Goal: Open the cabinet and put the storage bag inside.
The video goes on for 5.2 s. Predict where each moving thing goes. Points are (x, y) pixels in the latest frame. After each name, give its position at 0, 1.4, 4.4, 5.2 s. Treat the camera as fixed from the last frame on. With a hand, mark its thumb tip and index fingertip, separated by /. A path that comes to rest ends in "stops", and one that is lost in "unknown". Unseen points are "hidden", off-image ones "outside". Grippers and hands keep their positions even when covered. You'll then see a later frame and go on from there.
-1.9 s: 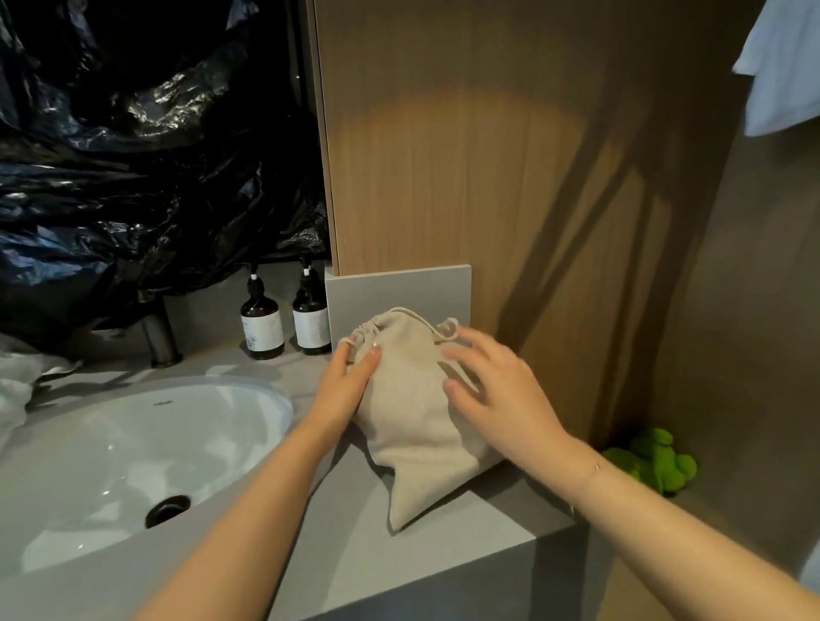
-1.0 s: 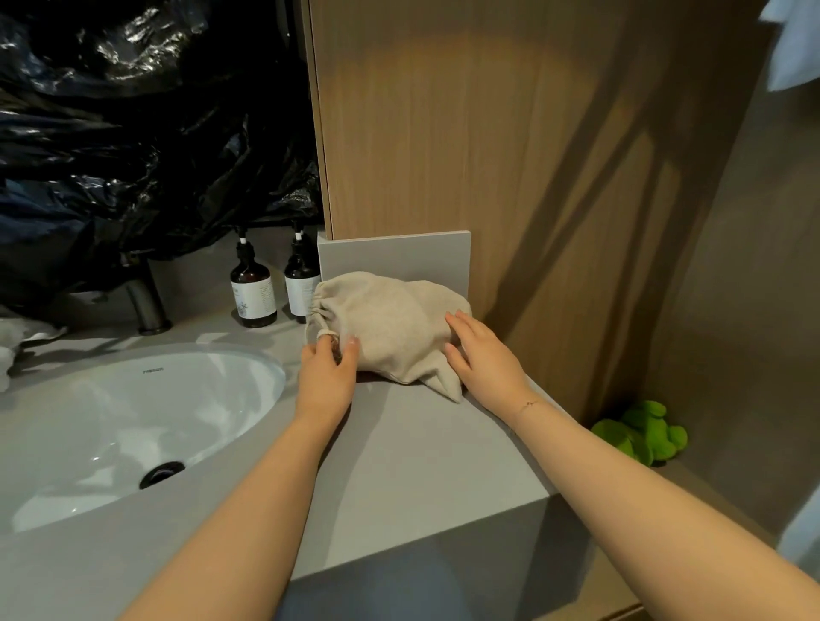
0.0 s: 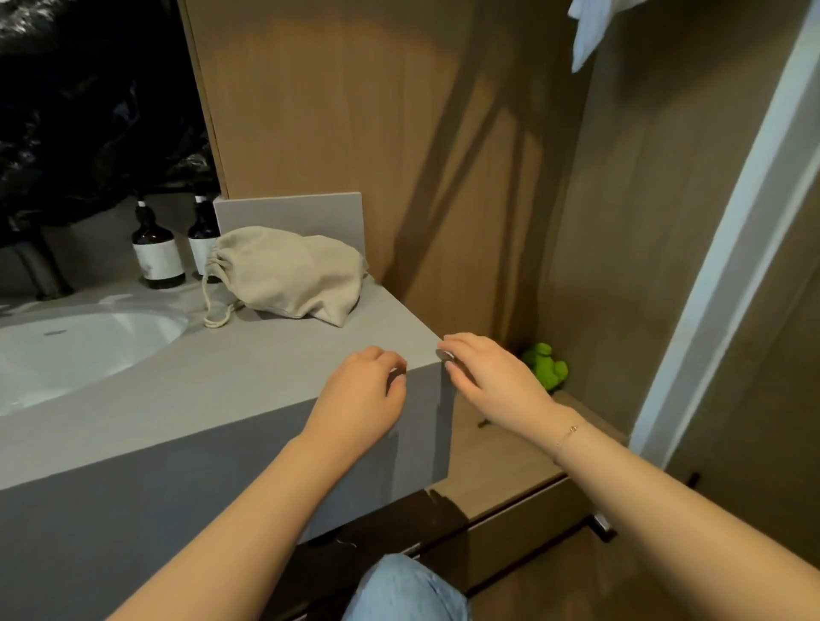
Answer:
wooden fold-down cabinet door: (502, 535) (502, 535) (536, 600) (540, 562)
left hand: (402, 368)/(407, 359) (526, 481)/(525, 464) (518, 499)/(516, 476) (517, 460)/(523, 432)
right hand: (444, 360)/(435, 338) (584, 495)/(580, 485) (588, 607)/(586, 614) (587, 492)/(580, 468)

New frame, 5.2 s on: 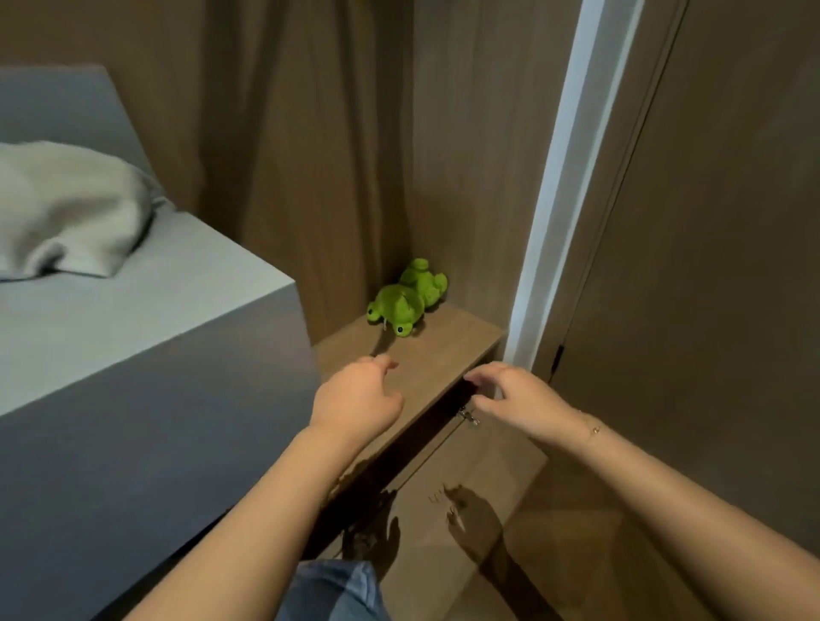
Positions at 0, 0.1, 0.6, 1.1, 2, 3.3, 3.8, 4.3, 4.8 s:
beige drawstring storage bag: (61, 209) (61, 209) (61, 209) (83, 231) (119, 257) (174, 269) (284, 246) (455, 277) (510, 377)
left hand: (396, 387)/(399, 353) (392, 360)/(397, 330) (80, 207)/(100, 180) outside outside outside (81, 177)/(52, 154) (440, 220)/(430, 209) (519, 350)/(522, 343)
right hand: (472, 396)/(463, 373) (462, 366)/(451, 341) (269, 224)/(258, 203) (58, 200)/(121, 191) (140, 175)/(174, 168) (45, 187)/(86, 210) (180, 187)/(224, 145) (529, 235)/(516, 203) (571, 363)/(566, 340)

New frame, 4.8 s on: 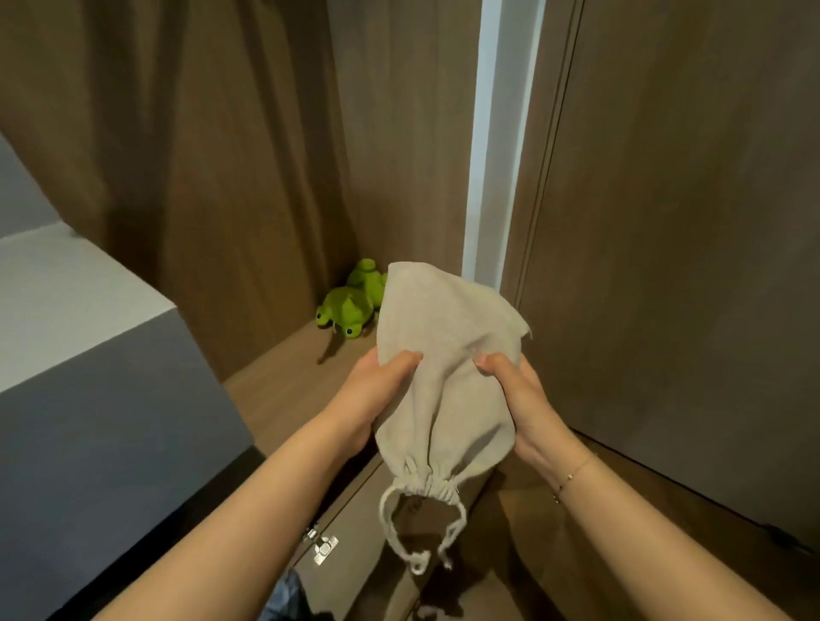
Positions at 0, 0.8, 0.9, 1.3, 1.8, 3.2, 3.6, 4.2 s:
beige drawstring storage bag: (445, 374) (435, 428) (426, 433) (390, 427) (387, 421) (392, 412) stops
left hand: (420, 354)/(427, 346) (357, 429)/(359, 414) (349, 435)/(354, 420) (337, 429)/(348, 418) (336, 423)/(343, 411) stops
right hand: (472, 361)/(474, 338) (457, 440)/(469, 442) (449, 444)/(466, 444) (409, 442)/(421, 444) (392, 430)/(405, 429) (391, 472)/(397, 476) unknown

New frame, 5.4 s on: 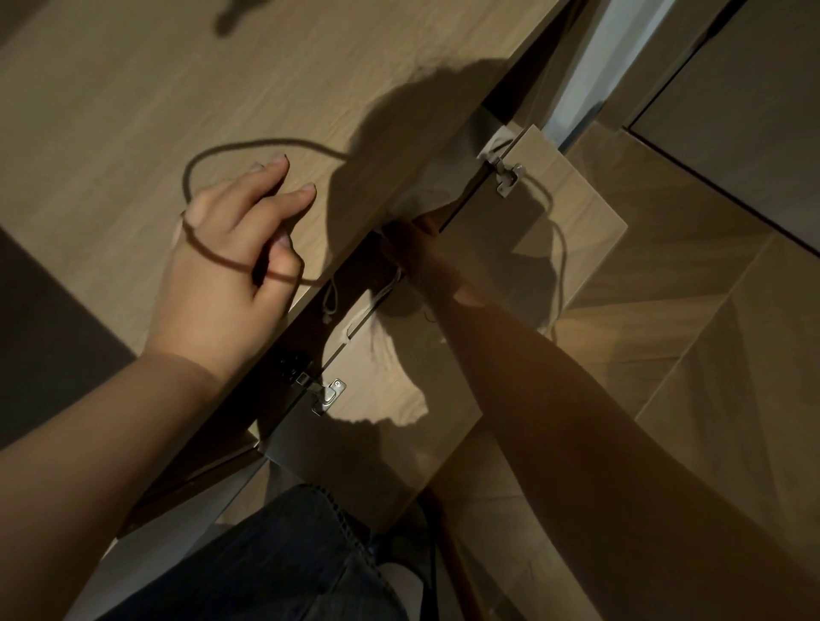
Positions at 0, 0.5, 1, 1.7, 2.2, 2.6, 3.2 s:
wooden fold-down cabinet door: (438, 335) (431, 338) (432, 345) (409, 449) (276, 484) (215, 413) (123, 463)
left hand: (278, 234)/(299, 190) (282, 234)/(301, 193) (281, 232)/(303, 192) (281, 277)/(293, 223) (296, 350)/(283, 258) (312, 366)/(293, 260) (294, 353)/(287, 263)
right hand: (400, 225)/(399, 213) (506, 361)/(511, 358) (498, 374)/(500, 387) (497, 347)/(490, 358) (416, 297)/(398, 298) (387, 298)/(399, 237) (350, 273)/(358, 169)

